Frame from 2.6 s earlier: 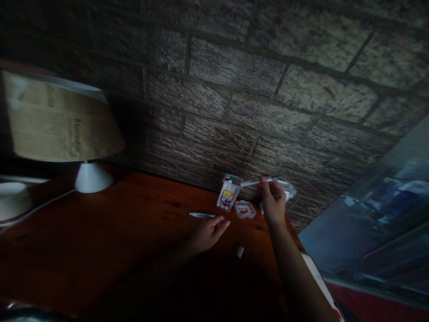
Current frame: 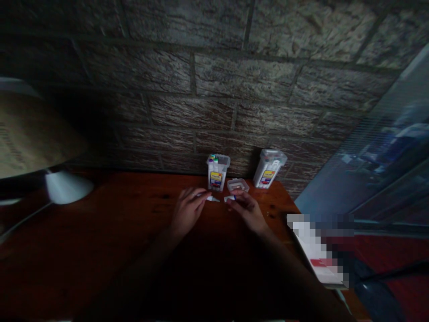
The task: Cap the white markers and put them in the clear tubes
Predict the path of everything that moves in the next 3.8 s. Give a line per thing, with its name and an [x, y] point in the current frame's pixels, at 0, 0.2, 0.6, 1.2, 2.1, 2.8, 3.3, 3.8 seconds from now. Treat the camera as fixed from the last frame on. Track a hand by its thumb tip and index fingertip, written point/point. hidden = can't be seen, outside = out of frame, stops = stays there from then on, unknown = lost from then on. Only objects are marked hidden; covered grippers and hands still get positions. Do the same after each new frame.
white marker: [206, 197] [203, 195] [205, 196] [204, 192] [207, 196] [209, 199] [225, 198] [233, 194]
small white marker cap: [229, 199] [226, 203] [226, 205] [219, 209] [218, 209] [218, 211] [220, 215] [220, 204]
left hand: [204, 198]/[212, 194] [206, 198]/[214, 194] [209, 199]/[216, 196] [203, 189]/[204, 183] [209, 194]/[208, 189] [215, 199]/[211, 198] [214, 196]/[219, 197] [222, 209]/[224, 207]
right hand: [228, 201]/[231, 194] [225, 207]/[225, 197] [222, 209]/[222, 200] [218, 209]/[218, 206] [217, 214]/[213, 210] [214, 216]/[212, 210] [223, 203]/[219, 200] [226, 202]/[227, 198]

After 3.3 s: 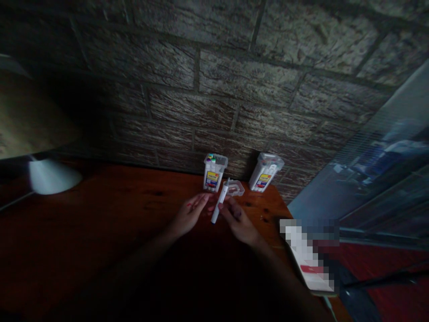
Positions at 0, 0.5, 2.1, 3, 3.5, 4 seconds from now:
white marker: [221, 200] [230, 197] [230, 217] [236, 220] [236, 211] [234, 210]
small white marker cap: [214, 217] [216, 206] [224, 235] [229, 233] hidden hidden
left hand: [211, 198]/[215, 198] [217, 211]/[219, 209] [227, 252]/[234, 226] [226, 244]/[227, 245] [229, 235]/[230, 233] [226, 230]/[230, 226]
right hand: [219, 205]/[215, 202] [222, 204]/[223, 200] [226, 198]/[226, 211] [222, 206]/[233, 225] [219, 203]/[231, 222] [222, 203]/[225, 212]

